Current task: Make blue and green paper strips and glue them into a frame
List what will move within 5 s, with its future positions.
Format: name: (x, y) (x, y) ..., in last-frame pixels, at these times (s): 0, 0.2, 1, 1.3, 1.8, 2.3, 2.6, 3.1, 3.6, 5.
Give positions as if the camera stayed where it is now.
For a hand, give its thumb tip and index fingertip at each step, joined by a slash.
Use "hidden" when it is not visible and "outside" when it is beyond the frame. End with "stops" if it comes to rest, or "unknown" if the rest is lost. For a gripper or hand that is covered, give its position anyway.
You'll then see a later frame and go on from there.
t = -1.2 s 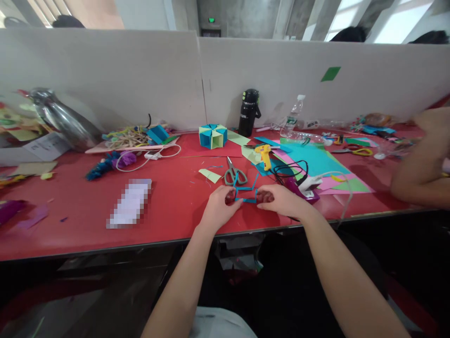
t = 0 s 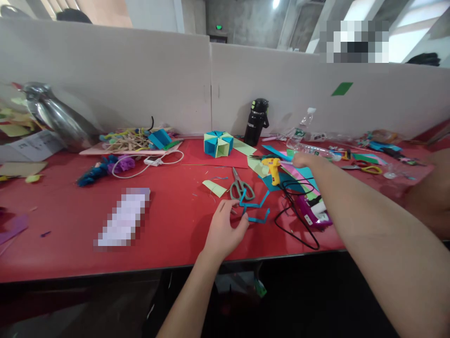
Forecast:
long rectangular blue paper sheet: hidden hidden (205, 239) (214, 331) (215, 280) (227, 267) (228, 261) (231, 266) (229, 287) (232, 274)
left hand: (245, 215)/(242, 205) (240, 212)/(239, 203) (196, 241)/(206, 225) (209, 235)/(210, 222) (213, 222)/(218, 216) (225, 223)/(224, 218) (227, 222)/(225, 217) (223, 220)/(221, 217) (220, 230)/(221, 220) (223, 225)/(224, 220)

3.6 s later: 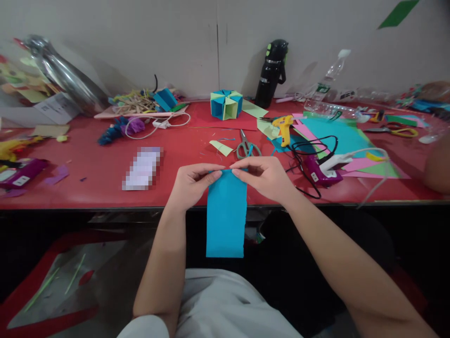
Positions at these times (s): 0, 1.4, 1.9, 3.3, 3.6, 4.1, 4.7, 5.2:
long rectangular blue paper sheet: (226, 213) (229, 205) (230, 208) (231, 205) stops

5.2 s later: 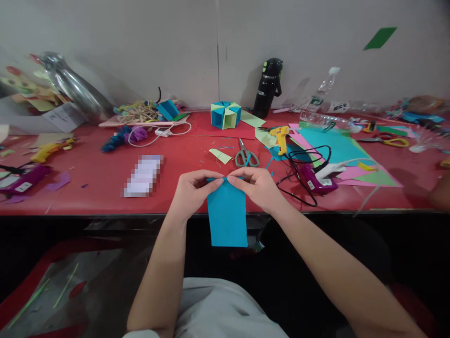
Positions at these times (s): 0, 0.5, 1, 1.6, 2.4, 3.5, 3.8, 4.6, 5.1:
long rectangular blue paper sheet: (227, 212) (227, 212) (225, 211) (225, 206) (227, 207) (229, 208) (221, 208) (234, 209) (243, 216)
left hand: (224, 182)/(223, 177) (222, 180)/(222, 176) (215, 180)/(215, 176) (218, 181)/(218, 175) (224, 183)/(224, 176) (225, 181)/(224, 177) (227, 182)/(223, 174) (218, 181)/(225, 184) (217, 184)/(221, 190)

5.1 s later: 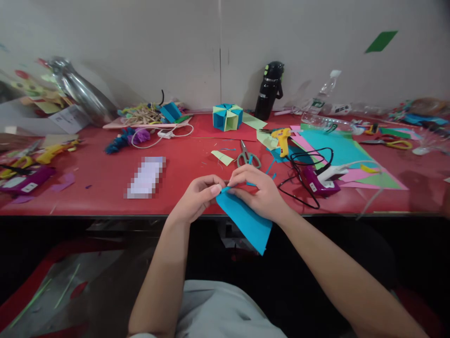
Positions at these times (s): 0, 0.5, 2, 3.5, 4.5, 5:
long rectangular blue paper sheet: (245, 218) (243, 218) (232, 187) (220, 212) (219, 205) (219, 207)
left hand: (220, 186)/(223, 191) (215, 187)/(222, 188) (213, 202)/(223, 193) (217, 182)/(229, 182) (222, 184)/(242, 184) (221, 182)/(240, 180)
right hand: (229, 190)/(230, 189) (229, 191)/(226, 186) (245, 179)/(234, 176) (232, 193)/(228, 191) (232, 191)/(232, 191) (233, 192)/(223, 191)

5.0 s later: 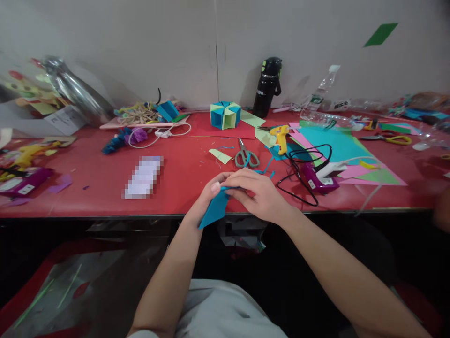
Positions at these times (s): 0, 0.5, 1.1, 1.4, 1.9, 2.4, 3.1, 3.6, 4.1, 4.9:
long rectangular blue paper sheet: (216, 206) (210, 205) (210, 204) (213, 203) (218, 203) (220, 203) (221, 206) (222, 214) (220, 235) (231, 233)
left hand: (218, 181)/(237, 178) (187, 188)/(231, 174) (190, 194)/(229, 170) (205, 190)/(233, 174) (211, 178)/(239, 175) (215, 172)/(239, 181) (224, 185)/(222, 177) (224, 184)/(221, 177) (225, 187)/(222, 183) (224, 185)/(224, 182)
right hand: (230, 191)/(220, 190) (225, 198)/(223, 184) (226, 197)/(225, 188) (226, 199)/(220, 190) (230, 191)/(223, 189) (230, 188)/(224, 186) (231, 183)/(227, 182) stops

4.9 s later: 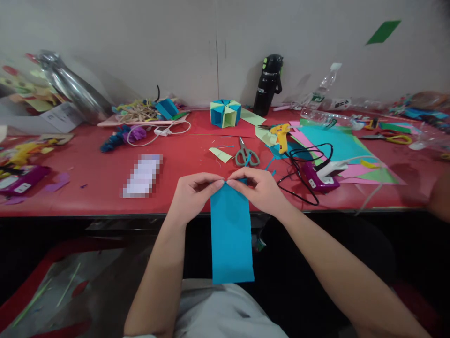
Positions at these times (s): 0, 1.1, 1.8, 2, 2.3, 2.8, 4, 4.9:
left hand: (224, 184)/(224, 181) (222, 181)/(222, 185) (220, 184)/(219, 181) (219, 185)/(219, 180) (219, 185)/(220, 180) (221, 182)/(220, 179) (217, 173)/(216, 185) (219, 178)/(220, 182)

